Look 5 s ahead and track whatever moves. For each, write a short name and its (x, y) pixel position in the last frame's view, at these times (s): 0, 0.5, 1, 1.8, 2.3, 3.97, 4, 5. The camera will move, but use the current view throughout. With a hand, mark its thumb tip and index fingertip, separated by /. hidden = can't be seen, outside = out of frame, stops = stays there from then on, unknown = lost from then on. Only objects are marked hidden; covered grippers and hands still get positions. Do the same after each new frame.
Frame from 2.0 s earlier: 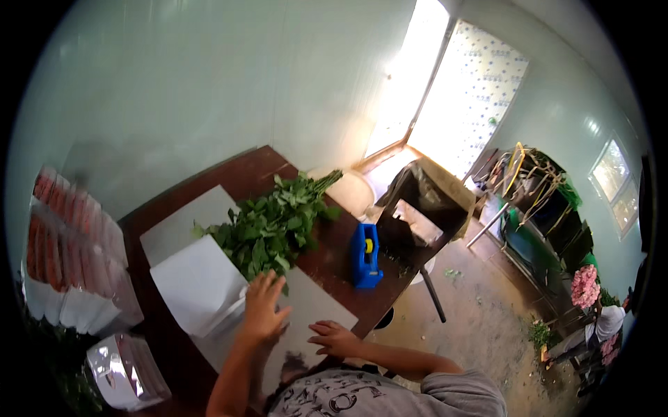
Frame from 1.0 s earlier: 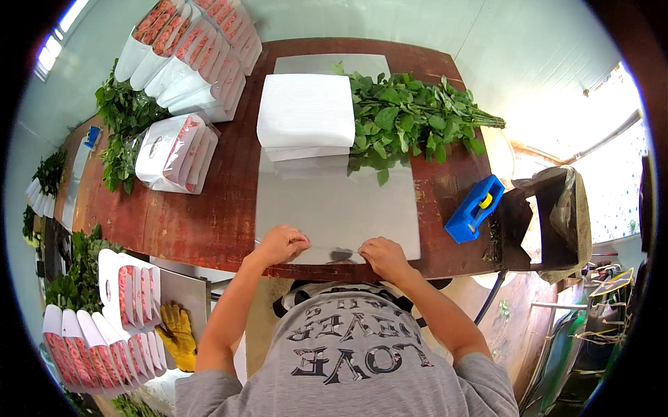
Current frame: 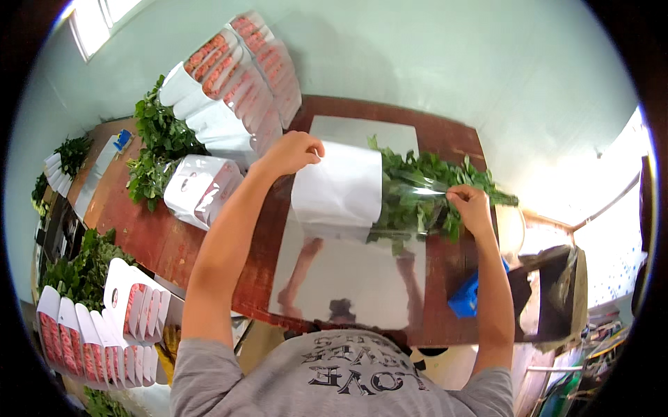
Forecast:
leafy rose bouquet in white paper sleeve: (386, 192) (383, 191) (384, 194) (388, 193) (385, 193) (381, 189) (382, 190) (371, 186)
clear plastic wrapping sheet: (371, 200) (366, 195) (372, 194) (361, 197) (358, 197) (364, 194) (364, 192) (345, 184)
left hand: (317, 163)/(317, 158) (322, 183)/(337, 148) (316, 174)/(330, 150) (305, 167)/(319, 144) (305, 166)/(321, 148) (319, 180)/(330, 153) (319, 180)/(330, 153) (292, 185)/(298, 192)
right hand: (450, 198)/(451, 195) (426, 187)/(428, 186) (443, 187)/(447, 179) (472, 298)/(469, 300) (451, 320)/(450, 322) (339, 165)/(345, 157) (339, 165)/(345, 157) (352, 145)/(356, 143)

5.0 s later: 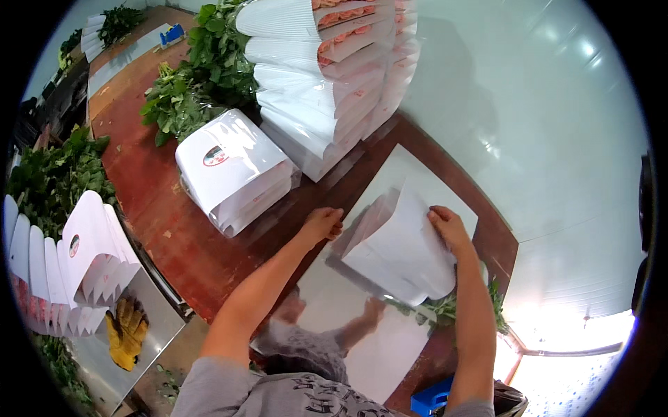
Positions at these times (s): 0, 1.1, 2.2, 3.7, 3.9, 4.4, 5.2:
leafy rose bouquet in white paper sleeve: (415, 261) (434, 284) (428, 287) (433, 288) (432, 285) (428, 282) (411, 262)
clear plastic wrapping sheet: (397, 250) (401, 269) (429, 276) (424, 283) (424, 280) (417, 279) (398, 258)
left hand: (341, 212)/(340, 220) (392, 171)/(395, 167) (373, 213)/(380, 209) (360, 239)/(356, 240) (358, 239)/(356, 241) (352, 235)/(347, 236) (338, 209)/(340, 205)
right hand: (429, 215)/(430, 211) (408, 252)/(422, 240) (485, 292)/(486, 291) (380, 252)/(376, 242) (379, 255)/(374, 244) (415, 273)/(416, 261) (433, 405)/(430, 402)

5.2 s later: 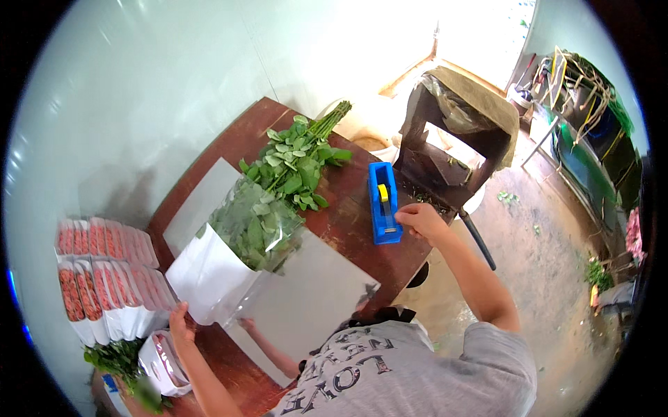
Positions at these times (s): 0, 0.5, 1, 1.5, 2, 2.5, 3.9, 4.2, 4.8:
clear plastic wrapping sheet: (236, 250) (234, 248) (235, 252) (225, 260) (219, 270) (225, 261) (233, 254) (234, 254) (240, 247)
left hand: (185, 304)/(184, 301) (186, 302)/(186, 300) (185, 304)/(185, 302) (203, 302)/(206, 300) (207, 300)/(213, 298) (198, 300)/(202, 297) (236, 276)/(228, 267) stops
right hand: (399, 215)/(399, 216) (391, 243)/(391, 248) (368, 249)/(367, 248) (200, 299)/(209, 299) (232, 310)/(243, 303) (240, 306)/(227, 289) (266, 218)/(265, 218) (287, 225)/(286, 224) (391, 213)/(392, 218)

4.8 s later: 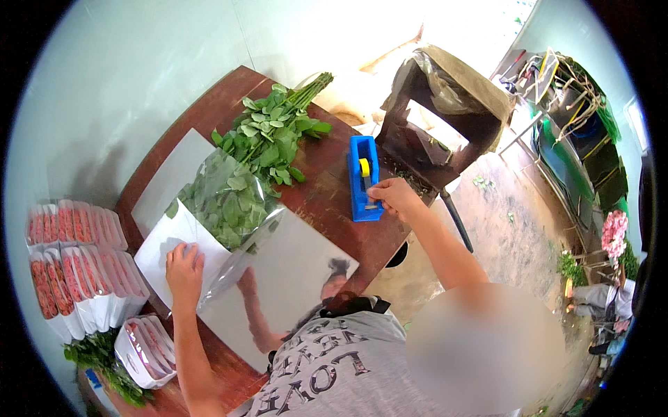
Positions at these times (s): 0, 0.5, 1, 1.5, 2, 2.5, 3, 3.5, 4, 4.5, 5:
leafy rose bouquet in white paper sleeve: (221, 206) (220, 208) (218, 212) (215, 216) (219, 212) (213, 209) (214, 207) (209, 210) (212, 210) (210, 214) (221, 204)
clear plastic wrapping sheet: (209, 224) (206, 229) (206, 231) (203, 237) (203, 229) (191, 234) (196, 231) (195, 235) (197, 235) (195, 238) (200, 234)
left hand: (200, 259)/(195, 248) (201, 259)/(196, 247) (209, 259)/(201, 249) (219, 261)/(212, 258) (210, 262)/(204, 258) (218, 203)/(195, 186) (210, 191)/(208, 186) (223, 198)/(205, 173) (227, 195)/(208, 174) (224, 203)/(220, 194) (225, 215)/(222, 202)
right hand: (371, 189)/(371, 195) (379, 228)/(380, 228) (240, 230)/(245, 234) (256, 256)/(274, 253) (247, 166)/(260, 154) (206, 161)/(210, 152) (223, 185)/(217, 177) (221, 181)/(217, 183) (224, 195)/(218, 185) (242, 201)/(234, 197) (246, 223)/(237, 211)

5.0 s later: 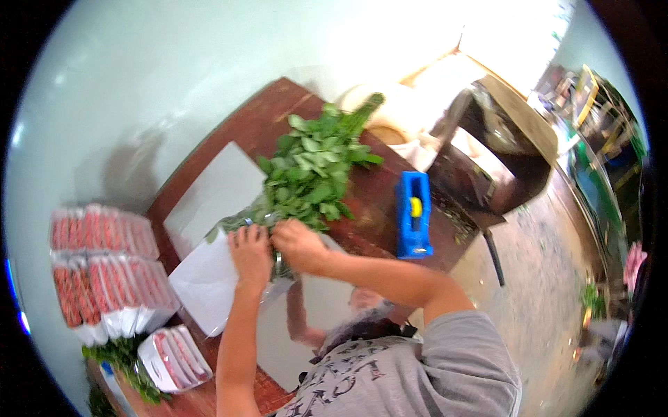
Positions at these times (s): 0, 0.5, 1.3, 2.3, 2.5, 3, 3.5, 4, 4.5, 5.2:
leafy rose bouquet in white paper sleeve: (261, 231) (269, 233) (264, 236) (255, 243) (253, 244) (263, 241) stops
clear plastic wrapping sheet: (238, 261) (245, 262) (238, 272) (230, 271) (231, 272) (242, 265) stops
left hand: (264, 243)/(262, 230) (262, 240)/(258, 228) (265, 241)/(261, 229) (273, 242)/(268, 233) (265, 230)/(259, 232) (259, 220)/(252, 221) (222, 202)/(224, 203) (294, 239)/(295, 239) (407, 252)/(405, 255) (406, 250)/(403, 251)
right hand: (287, 254)/(279, 242) (420, 229)/(420, 230) (405, 263)/(405, 260) (267, 224)/(282, 227) (271, 229)/(289, 237) (277, 240)/(293, 244) (403, 234)/(404, 232) (418, 235)/(419, 237) (411, 334)/(410, 333) (412, 330)/(413, 329)

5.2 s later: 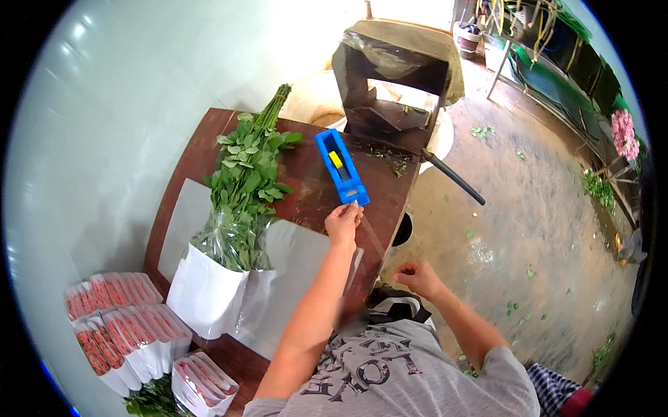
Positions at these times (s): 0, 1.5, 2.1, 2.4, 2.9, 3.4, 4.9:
leafy rose bouquet in white paper sleeve: (230, 240) (230, 240) (232, 239) (228, 240) (227, 242) (225, 242) (207, 207)
clear plastic wrapping sheet: (219, 266) (219, 266) (219, 267) (217, 268) (217, 268) (214, 267) (183, 225)
long strip of clear tape: (376, 242) (230, 220) (254, 230) (250, 228) (252, 224) (249, 230) (226, 205)
left hand: (356, 203)/(356, 205) (216, 213)/(214, 217) (241, 226)/(219, 214) (239, 228)/(223, 218) (254, 236)/(250, 233) (241, 234)/(239, 232) (207, 192)/(207, 185)
right hand: (396, 277)/(399, 276) (232, 216)/(236, 219) (266, 233)/(271, 234) (261, 230)/(266, 232) (255, 223)/(260, 226) (257, 232)/(261, 233) (230, 210)/(239, 207)

